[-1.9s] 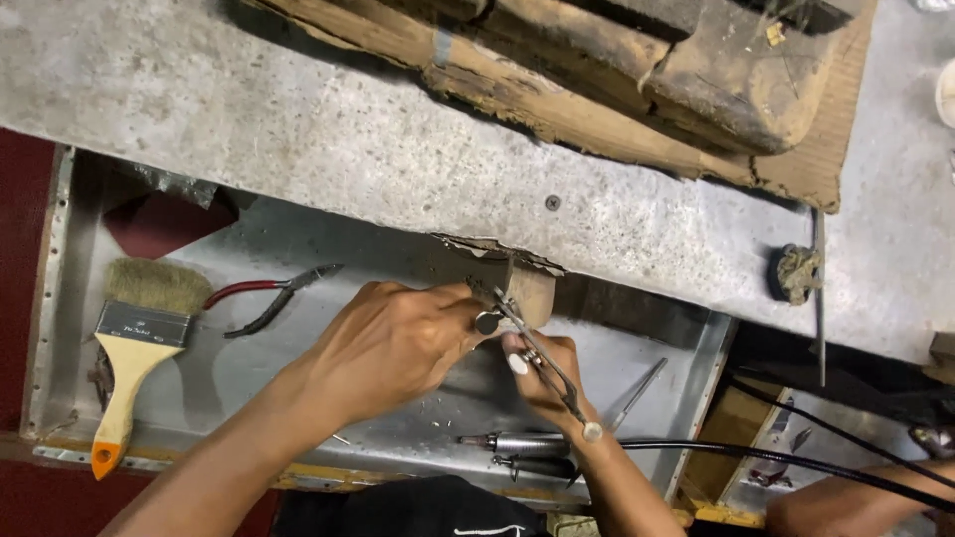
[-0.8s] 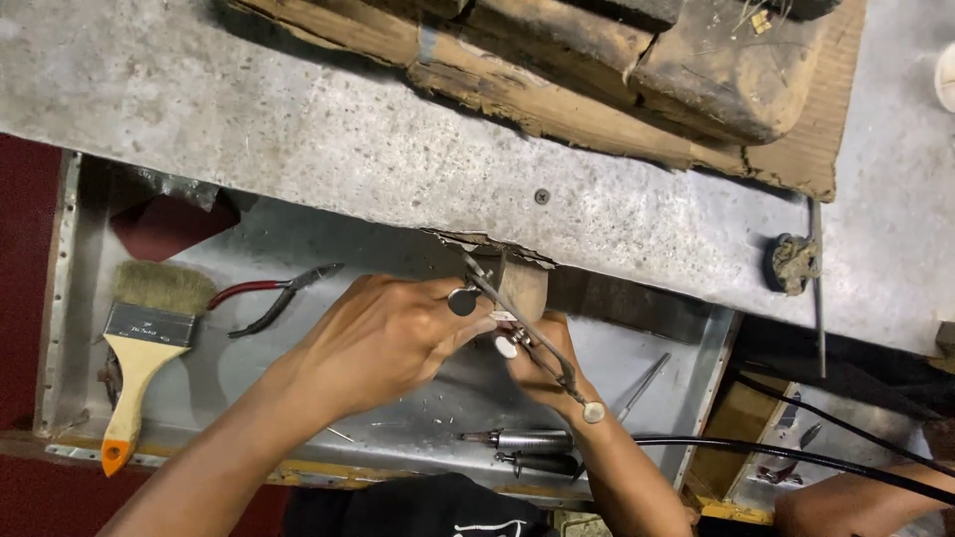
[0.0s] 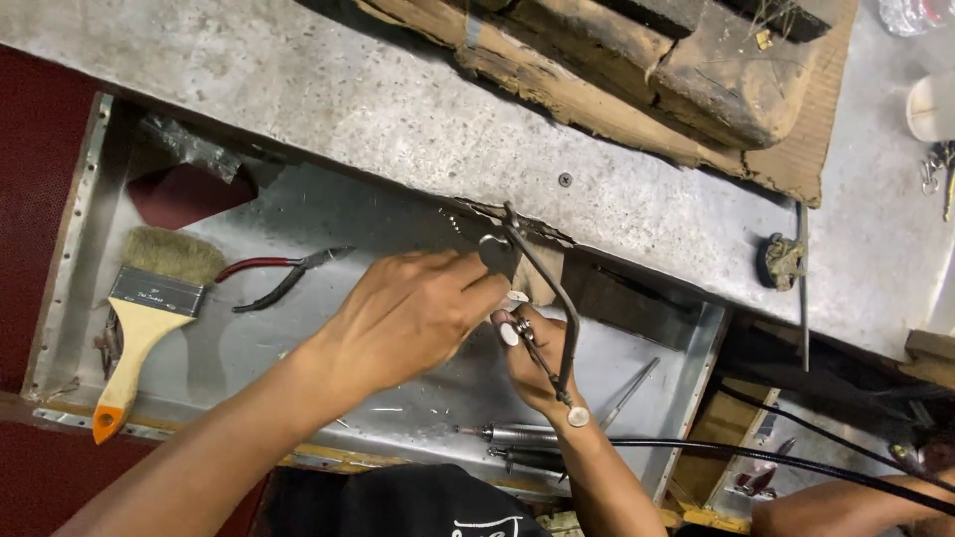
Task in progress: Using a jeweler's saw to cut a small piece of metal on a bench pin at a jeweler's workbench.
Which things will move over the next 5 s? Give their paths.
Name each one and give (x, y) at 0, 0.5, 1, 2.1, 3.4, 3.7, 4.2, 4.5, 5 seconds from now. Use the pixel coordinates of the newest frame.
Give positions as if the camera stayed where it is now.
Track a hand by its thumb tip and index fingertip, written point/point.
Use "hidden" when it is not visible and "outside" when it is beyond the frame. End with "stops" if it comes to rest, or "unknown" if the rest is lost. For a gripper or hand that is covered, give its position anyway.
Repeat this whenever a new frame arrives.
jeweler's saw: (543, 316) (545, 343) (533, 345) (531, 324) (528, 328) (535, 355) (534, 354) (522, 341) (532, 356)
left hand: (491, 295)/(491, 297) (482, 299)/(465, 302) (482, 309)/(455, 303) (478, 294)/(497, 297) (480, 303)/(482, 308) stops
right hand: (500, 309)/(514, 345) (510, 336)/(539, 365) (501, 338)/(506, 353) (496, 317)/(511, 348) (498, 324)/(510, 357) (506, 339)/(519, 371) (516, 332)/(518, 365) (504, 330)/(511, 358) (506, 341)/(506, 361)

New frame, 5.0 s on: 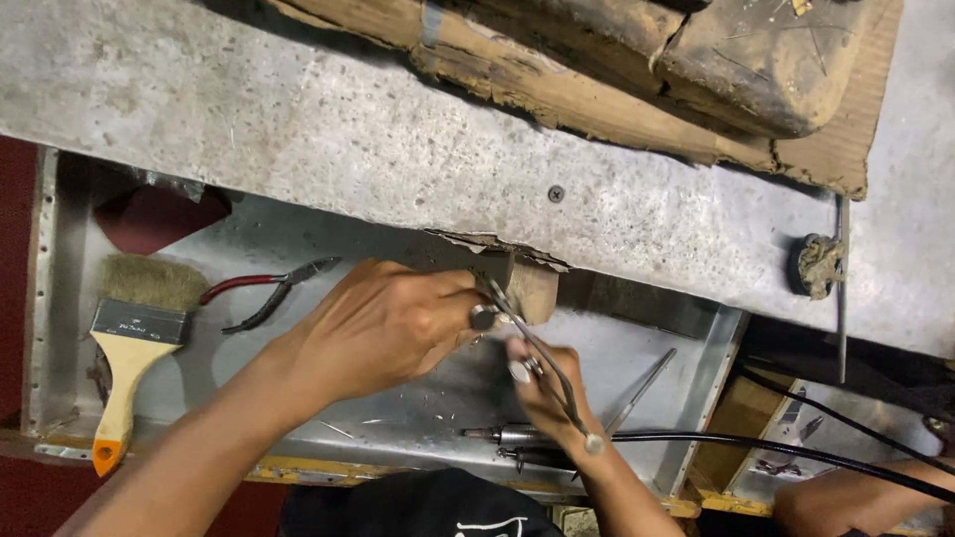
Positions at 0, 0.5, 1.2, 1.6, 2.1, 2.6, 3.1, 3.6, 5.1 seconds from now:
jeweler's saw: (539, 358) (539, 363) (507, 345) (501, 350) (510, 354) (522, 365) (526, 363) (507, 338) (527, 353)
left hand: (468, 320)/(471, 327) (468, 319)/(439, 326) (471, 326)/(484, 319) (458, 324)/(474, 317) (471, 329)/(453, 327) (475, 329)/(474, 324) (485, 327)/(453, 326) (469, 323)/(480, 316) (478, 327)/(459, 327)
right hand: (510, 344)/(512, 365) (512, 349)/(529, 379) (504, 341)/(517, 355) (509, 334)/(539, 363) (515, 341)/(532, 364) (512, 349)/(517, 352) (523, 338)/(523, 356) (513, 337)/(532, 358) (517, 341)/(533, 368)

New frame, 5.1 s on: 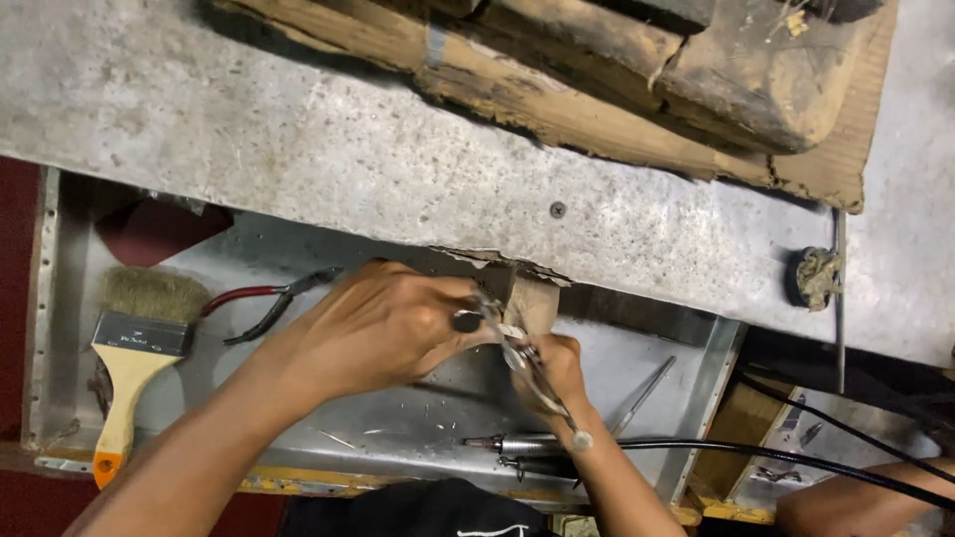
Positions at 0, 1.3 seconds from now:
left hand: (476, 338)/(457, 338) (462, 338)/(476, 332)

